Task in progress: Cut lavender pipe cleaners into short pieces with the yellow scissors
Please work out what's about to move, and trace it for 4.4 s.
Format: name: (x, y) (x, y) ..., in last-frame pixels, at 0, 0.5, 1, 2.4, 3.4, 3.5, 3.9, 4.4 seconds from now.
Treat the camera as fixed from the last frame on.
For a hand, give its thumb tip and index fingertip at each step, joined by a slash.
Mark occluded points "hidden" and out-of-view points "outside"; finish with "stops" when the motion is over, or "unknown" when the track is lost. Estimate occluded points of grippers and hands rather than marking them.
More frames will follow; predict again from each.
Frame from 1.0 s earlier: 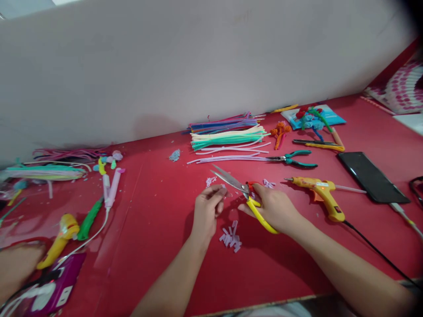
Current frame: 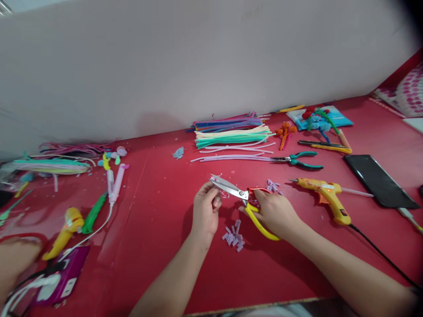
yellow-handled scissors: (247, 200) (247, 200) (248, 199) (255, 196) (248, 199) stops
short lavender pipe cleaner piece: (215, 181) (214, 181) (214, 182) (244, 202) (216, 182) stops
left hand: (220, 190)/(218, 188) (219, 189)/(217, 187) (218, 189)/(217, 185) (246, 207)/(246, 208) (220, 188)/(221, 188) stops

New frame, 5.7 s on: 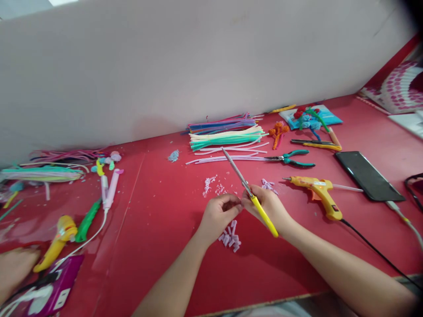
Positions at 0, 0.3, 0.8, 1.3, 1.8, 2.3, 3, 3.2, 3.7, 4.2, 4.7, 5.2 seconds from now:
yellow-handled scissors: (252, 195) (247, 196) (243, 197) (243, 198) (243, 198) (244, 199) (246, 194) (249, 194) (256, 192) (245, 196) (242, 199) (241, 200)
short lavender pipe cleaner piece: (241, 203) (230, 192) (210, 183) (210, 183) (209, 183) (209, 183) (211, 182) (226, 188) (240, 200) (224, 191) (209, 183) (209, 183)
left hand: (241, 207)/(243, 207) (230, 196)/(231, 195) (214, 189)/(214, 189) (212, 189)/(213, 189) (213, 190)/(212, 189) (213, 189)/(213, 188) (212, 188)/(213, 188) (225, 192)/(226, 191) (240, 204)/(241, 204) (224, 193)/(223, 192) (212, 190)/(212, 189) (212, 190)/(211, 189)
right hand: (246, 203)/(249, 204) (244, 204)/(253, 203) (243, 207)/(253, 201) (243, 207)/(254, 202) (243, 207)/(255, 203) (243, 207)/(256, 204) (245, 203)/(256, 198) (244, 199)/(252, 201) (248, 202)/(247, 204) (243, 205)/(253, 200) (240, 208)/(253, 205) (239, 208)/(252, 205)

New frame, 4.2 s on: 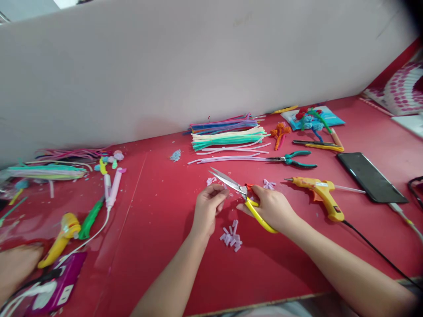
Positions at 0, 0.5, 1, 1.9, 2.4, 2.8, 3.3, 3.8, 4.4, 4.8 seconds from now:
yellow-handled scissors: (247, 195) (243, 199) (242, 200) (243, 199) (253, 193) (258, 186) (258, 186) (272, 178) (264, 181) (255, 193)
short lavender pipe cleaner piece: (225, 190) (211, 182) (211, 182) (211, 183) (232, 192) (243, 200) (243, 200) hidden hidden hidden
short lavender pipe cleaner piece: hidden hidden hidden hidden hidden hidden hidden hidden (235, 222) (243, 207)
left hand: (226, 193)/(225, 192) (214, 189)/(214, 188) (214, 189)/(213, 188) (214, 188)/(213, 188) (232, 197)/(232, 198) (242, 204)/(242, 206) (243, 203)/(242, 205) (231, 199)/(231, 196) (231, 222)/(234, 222) (241, 211)/(241, 213)
right hand: (244, 204)/(254, 199) (242, 208)/(255, 205) (240, 208)/(254, 205) (246, 206)/(256, 204) (246, 200)/(249, 202) (250, 197)/(253, 203) (247, 198)/(253, 207) (272, 182)/(274, 185) (263, 186)/(268, 188) (251, 204)/(254, 207)

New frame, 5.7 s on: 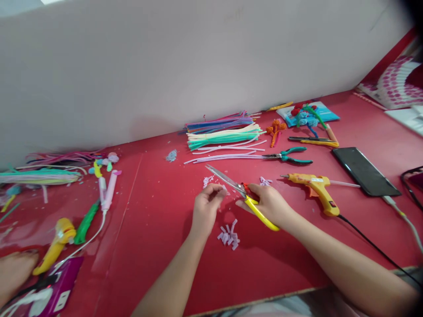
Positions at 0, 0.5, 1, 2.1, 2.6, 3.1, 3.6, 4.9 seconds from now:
yellow-handled scissors: (245, 195) (241, 197) (240, 198) (240, 197) (243, 194) (255, 185) (251, 194) (240, 197)
short lavender pipe cleaner piece: (225, 189) (208, 182) (208, 183) (207, 183) (210, 182) (239, 202) (235, 197) (207, 182)
left hand: (225, 193)/(225, 193) (213, 189)/(214, 191) (211, 188)/(212, 189) (211, 188)/(212, 189) (214, 188)/(214, 188) (239, 203)/(241, 204) (236, 202)/(236, 201) (211, 189)/(211, 186)

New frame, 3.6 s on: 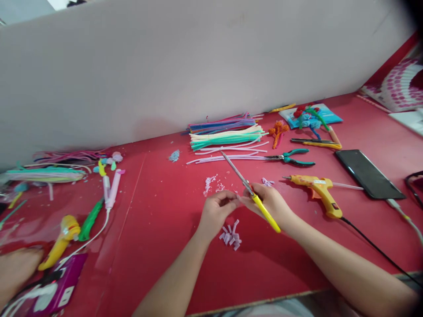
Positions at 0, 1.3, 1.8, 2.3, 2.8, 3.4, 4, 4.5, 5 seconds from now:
yellow-handled scissors: (253, 195) (242, 197) (243, 198) (245, 193) (256, 187) (255, 193) (243, 196) (240, 199) (241, 199)
short lavender pipe cleaner piece: (237, 197) (210, 181) (210, 182) (213, 181) (242, 200) (242, 201) (213, 184) (209, 183) (209, 182)
left hand: (239, 202)/(238, 201) (214, 189)/(214, 186) (213, 188)/(213, 186) (217, 188)/(217, 187) (240, 201)/(244, 203) (242, 205)/(241, 204) (217, 191)/(216, 188) (213, 190)/(212, 190) (213, 191)/(211, 189)
right hand: (247, 201)/(251, 202) (242, 205)/(254, 202) (243, 205)/(255, 202) (245, 200)/(256, 198) (247, 199)/(247, 201) (249, 202)/(251, 203) (242, 206)/(252, 200) stops

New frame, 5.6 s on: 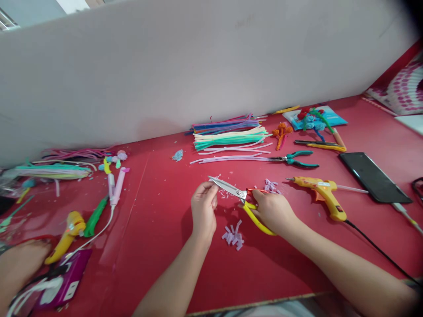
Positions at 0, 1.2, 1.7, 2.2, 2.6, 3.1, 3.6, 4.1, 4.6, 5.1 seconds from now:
yellow-handled scissors: (245, 199) (254, 196) (246, 198) (246, 198) (245, 199) (246, 198) (258, 190) (261, 190) stops
short lavender pipe cleaner piece: (213, 182) (241, 199) (214, 182) (214, 182) (213, 182) (215, 182) (237, 192) (246, 200) stops
left hand: (217, 188)/(216, 188) (243, 203)/(242, 201) (218, 190)/(218, 187) (218, 189)/(217, 188) (217, 189)/(217, 187) (218, 188)/(218, 188) (233, 193)/(235, 193) (244, 200)/(249, 206) (243, 202)/(249, 206) (244, 203)/(246, 206)
right hand: (246, 207)/(257, 204) (247, 201)/(252, 202) (244, 206)/(255, 201) (245, 207)/(257, 202) (245, 207)/(257, 204) (248, 205)/(259, 204) (252, 196)/(254, 198) stops

